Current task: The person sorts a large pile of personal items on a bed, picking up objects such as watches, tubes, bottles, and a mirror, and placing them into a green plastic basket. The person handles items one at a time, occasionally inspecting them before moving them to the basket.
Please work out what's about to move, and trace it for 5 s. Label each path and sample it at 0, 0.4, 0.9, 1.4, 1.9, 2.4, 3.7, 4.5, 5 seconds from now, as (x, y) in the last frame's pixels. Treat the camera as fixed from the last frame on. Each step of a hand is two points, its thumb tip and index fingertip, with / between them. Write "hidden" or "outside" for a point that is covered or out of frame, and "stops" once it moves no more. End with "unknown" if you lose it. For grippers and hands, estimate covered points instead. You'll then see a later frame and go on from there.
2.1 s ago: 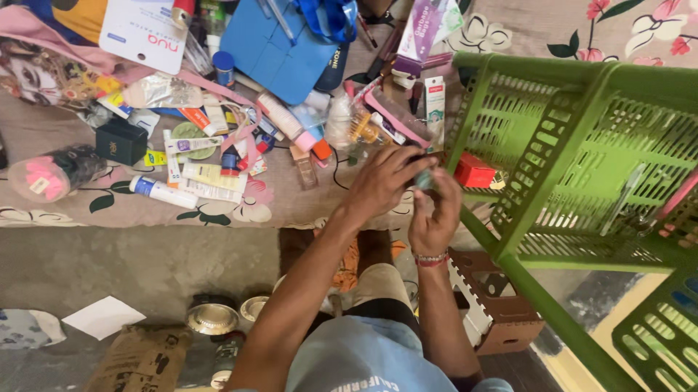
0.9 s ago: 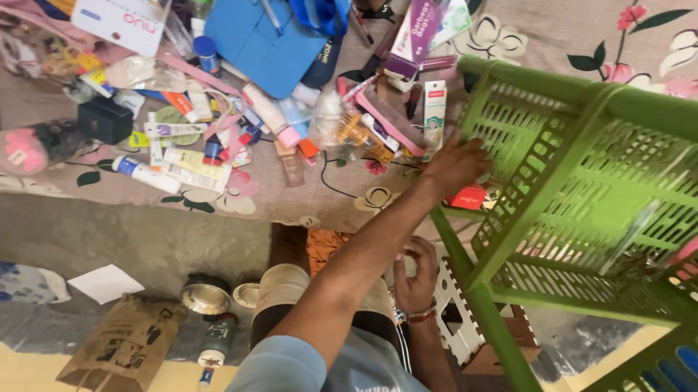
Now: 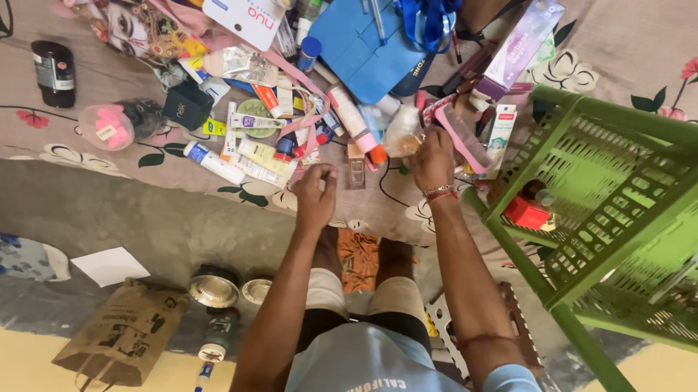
clear plastic bag with golden bottle: (404, 133) (413, 130) (413, 119) (411, 119) (401, 122) (382, 116) (422, 171) stops
blue-framed mirror: (369, 46) (369, 46) (369, 46) (369, 46) (369, 46) (369, 46) (423, 269) (685, 349) outside
left hand: (333, 174)/(332, 171) (394, 164)/(378, 130) (398, 159)/(395, 118) (402, 152)/(390, 116) (397, 157)/(392, 156) (362, 137)/(363, 121) (395, 271)/(390, 241) (604, 375)/(626, 296) (590, 373)/(641, 344)
right hand: (414, 155)/(424, 126) (412, 144)/(428, 121) (421, 131)/(424, 110) (407, 143)/(409, 129) (418, 140)/(422, 140) (395, 96)/(411, 75) (439, 297)/(443, 284) (594, 369)/(583, 359) (651, 356)/(641, 341)

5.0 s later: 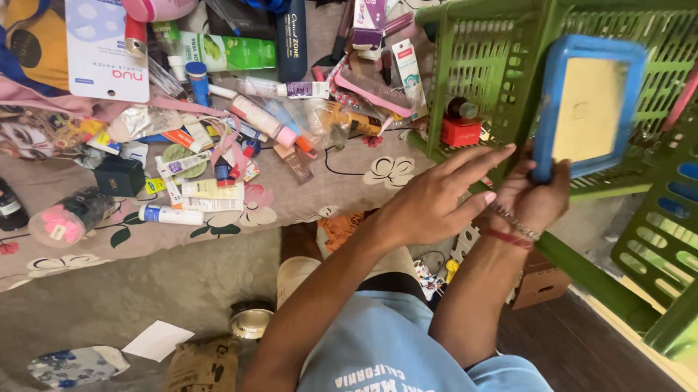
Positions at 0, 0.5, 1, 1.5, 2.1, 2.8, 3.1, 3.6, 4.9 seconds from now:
blue-framed mirror: (589, 107) (608, 88) (589, 85) (583, 77) (483, 91) (483, 91) (483, 91) (525, 75) (285, 3)
left hand: (488, 198)/(509, 144) (463, 191)/(485, 144) (455, 194)/(474, 152) (434, 191)/(449, 147) (265, 178)/(261, 157) (244, 181)/(239, 168) (280, 171)/(278, 155) (281, 175)/(278, 155) (195, 185)/(185, 170)
right hand: (569, 160)/(554, 153) (583, 137)/(571, 129) (541, 124)/(530, 125) (542, 118)/(523, 108) (306, 140)/(319, 96) (443, 143)/(439, 148) (538, 121)/(549, 119) (534, 100)/(527, 95) (312, 63)/(336, 41)

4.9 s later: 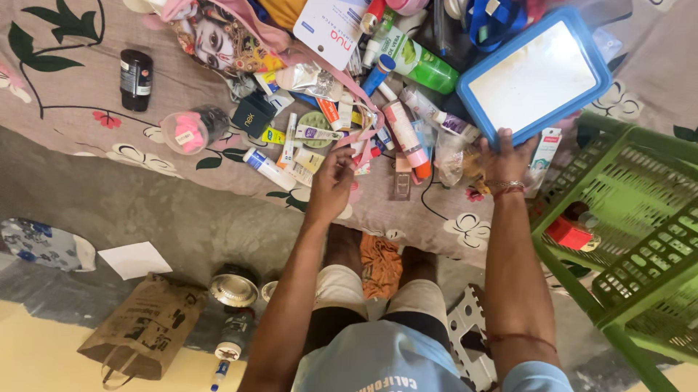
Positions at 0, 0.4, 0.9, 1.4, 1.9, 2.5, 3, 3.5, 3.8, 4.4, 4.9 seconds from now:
white tube with blue label: (384, 135) (384, 135) (391, 144) (401, 156) (402, 183) (283, 147) (260, 147) (296, 148) (308, 146) (300, 153) (264, 166)
white tube with purple cap: (320, 134) (320, 134) (320, 134) (320, 134) (320, 134) (320, 134) (320, 134) (340, 140) (348, 141) (319, 151) (281, 162)
orange and white tube: (329, 112) (329, 112) (329, 112) (329, 112) (329, 112) (329, 112) (329, 112) (329, 112) (329, 112) (329, 112) (342, 100)
pink fabric strap: (363, 131) (363, 131) (363, 131) (356, 136) (317, 103) (317, 103) (317, 103) (317, 103) (317, 103) (317, 103) (334, 89)
left hand: (352, 170)/(353, 154) (353, 159)/(350, 146) (352, 170)/(350, 154) (370, 173)/(372, 159) (376, 184)/(385, 186) (280, 157)/(284, 147) (253, 154)/(258, 144) (286, 149)/(291, 137) (301, 149)/(305, 137) (310, 154)/(310, 144) (267, 158)/(275, 150)
right hand: (504, 132)/(532, 125) (412, 168)/(409, 158) (388, 142)/(393, 136) (408, 172)/(405, 171) (405, 198)/(397, 198) (411, 159)/(405, 139) (326, 143)/(322, 117) (327, 142)/(327, 134) (337, 143)/(339, 135) (326, 164)/(332, 161) (343, 108)/(338, 100)

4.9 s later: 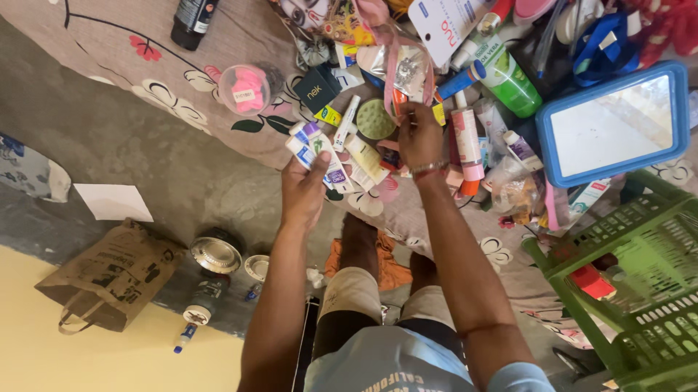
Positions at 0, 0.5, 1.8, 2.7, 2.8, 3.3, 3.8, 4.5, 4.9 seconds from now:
white tube with blue label: (304, 156) (307, 163) outside (583, 367) (589, 354) (616, 317) (623, 304) (651, 276) hidden
white tube with purple cap: (324, 156) (325, 159) outside (606, 380) (612, 367) (638, 330) (647, 318) hidden hidden
orange and white tube: (400, 103) (411, 115) outside outside (614, 382) (623, 340) (651, 332) (667, 286) (630, 272)
pink fabric strap: (408, 93) (381, 158) stops
left hand: (325, 152)/(333, 144) (326, 157)/(331, 150) outside outside/(594, 377) (604, 380)/(600, 366) (622, 345)/(616, 331) (622, 319)/(619, 294) (545, 317)/(551, 308) (558, 325)/(562, 316)
right hand: (408, 114)/(405, 104) (414, 128)/(430, 117) outside outside (580, 382)/(594, 380) (584, 333)/(597, 326) (612, 316)/(616, 312) (630, 289)/(635, 298) (611, 278)/(611, 286)

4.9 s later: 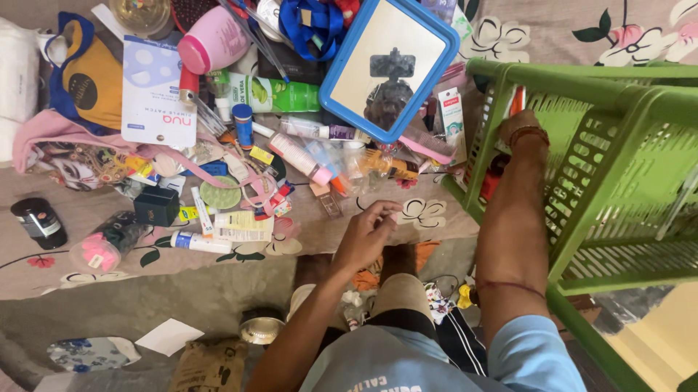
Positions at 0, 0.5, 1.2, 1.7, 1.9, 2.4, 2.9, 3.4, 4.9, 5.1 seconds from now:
orange and white tube: (516, 101) (514, 102) (520, 93) (503, 89) (511, 115) stops
pink cylindrical bottle: (300, 159) (300, 159) (300, 159) (300, 159) (300, 159) (272, 148) (265, 145) (290, 169) hidden hidden
left hand: (393, 220)/(399, 209) (404, 210)/(410, 199) (402, 216)/(408, 204) (361, 218)/(366, 210) (320, 215)/(323, 209) (184, 236)/(185, 233) (187, 238)/(187, 234) (192, 233)/(184, 217) (486, 239)/(483, 234) (513, 237)/(510, 231)
right hand: (505, 120)/(517, 126) (510, 123)/(527, 116) (507, 107)/(528, 93) (494, 82)/(504, 75) (459, 124)/(477, 98) (249, 203)/(238, 180) (210, 191)/(208, 178) (232, 214)/(235, 192) (574, 251)/(587, 247) (569, 240)/(582, 235)

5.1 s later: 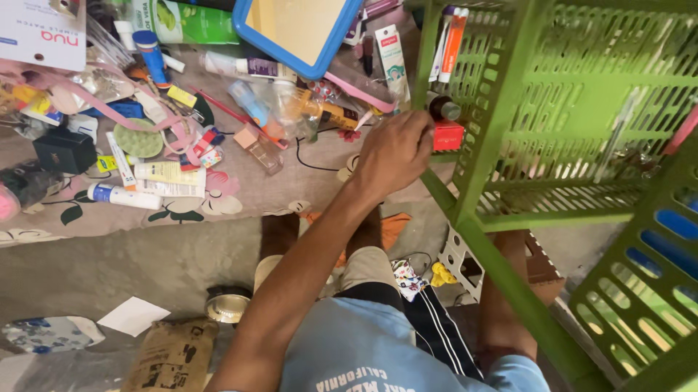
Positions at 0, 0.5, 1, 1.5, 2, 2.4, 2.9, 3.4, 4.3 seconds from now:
left hand: (428, 132)/(426, 125) (438, 131)/(438, 121) (442, 162)/(436, 155) (496, 239)/(495, 195) (411, 304)/(404, 276) (391, 329)/(380, 296) (429, 352)/(408, 308) outside/(378, 383) outside
right hand: (505, 163)/(518, 158) (494, 172)/(506, 165) (499, 190)/(513, 178) (493, 224)/(507, 203) (460, 273)/(468, 244) (456, 296)/(460, 262) (539, 329)/(552, 287) (522, 329)/(550, 297) outside

